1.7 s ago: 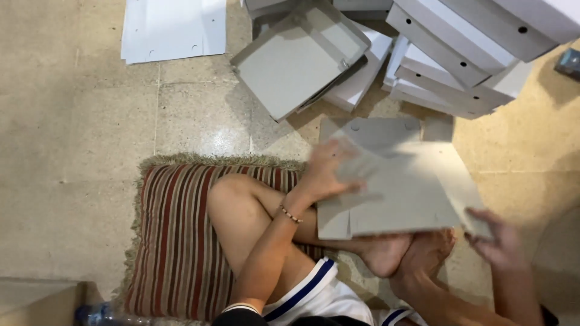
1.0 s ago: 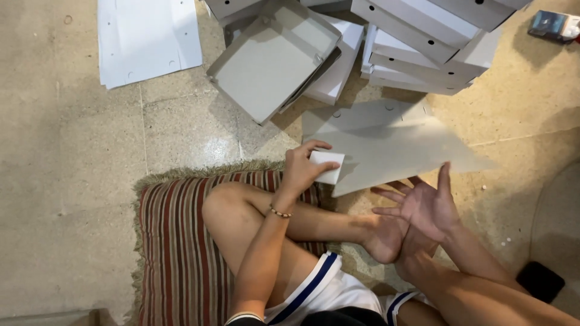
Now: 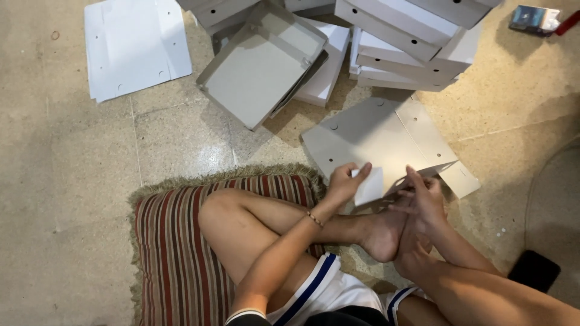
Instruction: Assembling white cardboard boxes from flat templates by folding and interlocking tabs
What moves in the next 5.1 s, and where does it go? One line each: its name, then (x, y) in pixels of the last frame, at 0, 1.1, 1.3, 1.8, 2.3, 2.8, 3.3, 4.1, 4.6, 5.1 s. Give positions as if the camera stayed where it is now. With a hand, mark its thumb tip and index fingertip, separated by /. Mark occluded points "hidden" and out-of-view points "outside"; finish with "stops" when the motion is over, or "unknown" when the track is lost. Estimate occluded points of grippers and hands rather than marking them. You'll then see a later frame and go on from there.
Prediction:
grey-lined cardboard box base: (381, 149) (379, 135) (379, 136) (374, 134) (373, 135) (371, 134) (384, 160) (373, 156) (358, 165) (363, 165)
left hand: (375, 164)/(366, 178) (391, 164)/(382, 185) (397, 199)/(396, 177) (395, 191)/(392, 171) (398, 199)/(392, 179) (400, 200)/(394, 181) (376, 228)/(392, 207) (476, 172)/(470, 164) (412, 174)/(413, 161) (415, 179)/(424, 157)
right hand: (408, 164)/(419, 177) (402, 193)/(414, 177) (403, 189)/(416, 174) (400, 188)/(414, 173) (399, 192)/(410, 178) (405, 198)/(399, 189) (444, 171)/(470, 176) (419, 191)/(430, 179) (425, 177)/(439, 163) (420, 177)/(435, 161)

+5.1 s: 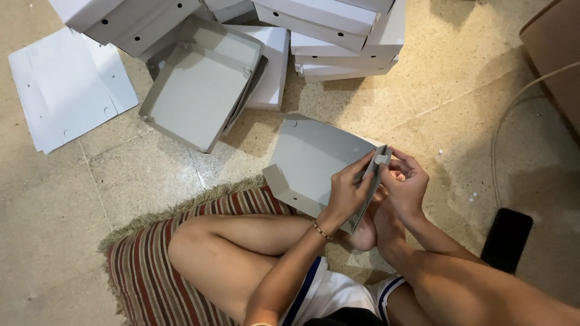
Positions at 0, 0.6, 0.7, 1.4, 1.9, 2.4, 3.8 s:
grey-lined cardboard box base: (322, 168) (323, 165) (324, 165) (325, 160) (324, 163) (338, 176) (338, 158)
left hand: (373, 173)/(376, 149) (374, 183)/(377, 158) (379, 185)/(384, 157) (376, 184)/(382, 159) (382, 185)/(394, 164) (319, 223)/(340, 229) (384, 196)/(362, 157)
right hand: (379, 167)/(390, 148) (377, 168)/(391, 150) (381, 165)/(394, 150) (382, 166)/(397, 151) (399, 173)/(390, 166) (392, 169)/(397, 148) (401, 173)/(409, 170)

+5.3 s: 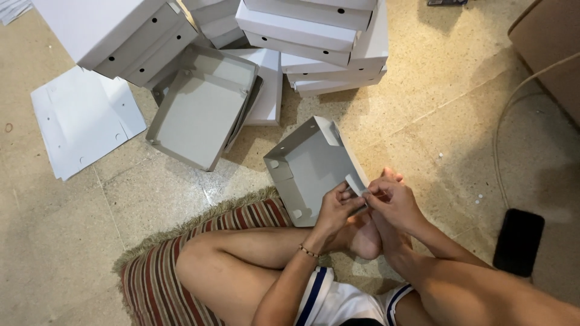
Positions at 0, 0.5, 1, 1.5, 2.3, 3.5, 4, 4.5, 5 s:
grey-lined cardboard box base: (314, 170) (318, 175) (324, 172) (329, 179) (329, 183) (332, 187) (324, 187) (329, 177) (328, 178)
left hand: (365, 201)/(358, 177) (373, 209)/(364, 185) (387, 207)/(371, 187) (337, 143)/(335, 133) (345, 153)/(340, 137) (350, 160)/(344, 142) (344, 159)/(339, 142) (327, 156)/(319, 143) (267, 190)/(259, 159)
right hand: (366, 197)/(367, 195) (365, 208)/(366, 209) (356, 154)/(356, 149) (344, 143)/(349, 138) (356, 146)/(356, 140) (351, 151)/(356, 153) (348, 156)/(348, 151) (361, 174)/(364, 142) (370, 172)/(367, 156)

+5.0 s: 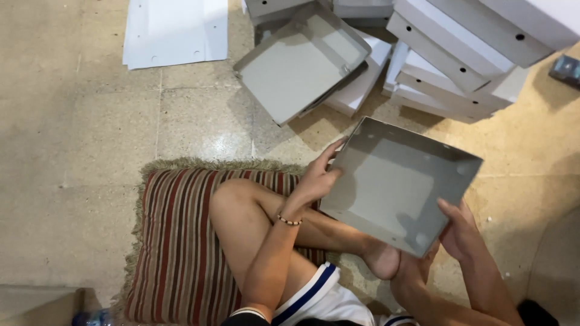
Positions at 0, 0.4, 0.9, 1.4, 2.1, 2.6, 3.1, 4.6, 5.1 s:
grey-lined cardboard box base: (399, 186) (384, 179) (379, 163) (378, 153) (378, 153) hidden hidden hidden hidden
white cardboard box lid: (302, 63) (302, 63) (300, 60) (266, 73) (395, 173) (380, 148) (378, 153) (378, 151) (380, 172)
left hand: (343, 168)/(348, 138) (343, 168)/(332, 141) (278, 119)/(282, 119) (204, 128)/(204, 118) (350, 144)/(337, 138) (346, 154)/(329, 137) (344, 153)/(331, 138) (358, 146)/(332, 132) (358, 129)/(348, 122)
right hand: (440, 201)/(438, 184) (425, 187)/(423, 176) (416, 159)/(415, 154) (413, 176)/(444, 150) (440, 190)/(445, 175) (416, 163)/(428, 159) (412, 169)/(423, 168) (413, 152)/(434, 143) (419, 148)/(434, 138)

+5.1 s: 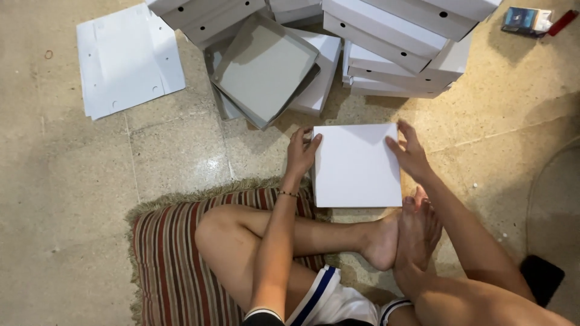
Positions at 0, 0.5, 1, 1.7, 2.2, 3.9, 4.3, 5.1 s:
white cardboard box lid: (357, 166) (356, 167) (356, 171) (355, 177) (317, 163) hidden outside outside
nested stack of cardboard lids: (265, 69) (265, 69) (265, 69) (265, 69) (265, 69) (265, 69) (261, 69) (243, 84)
left hand: (321, 132)/(312, 125) (316, 132)/(313, 129) (323, 137)/(314, 131) (321, 146)/(309, 132) (250, 149)/(244, 134) (248, 117)/(239, 124) (252, 102)/(243, 121) (240, 136)/(239, 136)
right hand: (385, 136)/(399, 122) (392, 127)/(387, 123) (391, 132)/(388, 125) (386, 150)/(401, 129) (386, 200)/(372, 167) unknown

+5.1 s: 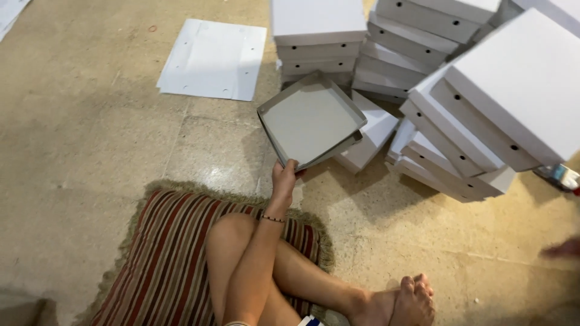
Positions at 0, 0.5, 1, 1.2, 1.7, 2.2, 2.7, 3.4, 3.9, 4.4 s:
flat white box template: (214, 60) (214, 60) (214, 60) (214, 60) (214, 60) (214, 60) (214, 60) (212, 72) (213, 70) (86, 34)
left hand: (295, 162)/(293, 162) (291, 153)/(281, 145) (295, 151)/(289, 144) (291, 142)/(269, 139) (195, 180)/(174, 179) (191, 179)/(188, 182) stops
right hand: (402, 289)/(408, 284) (393, 279)/(386, 270) (391, 278)/(386, 274) (394, 278)/(390, 274) (414, 232)/(401, 222) (229, 130)/(225, 120) (226, 109)/(232, 95) (226, 120)/(223, 117) (221, 88)/(210, 85) (376, 235)/(369, 225)

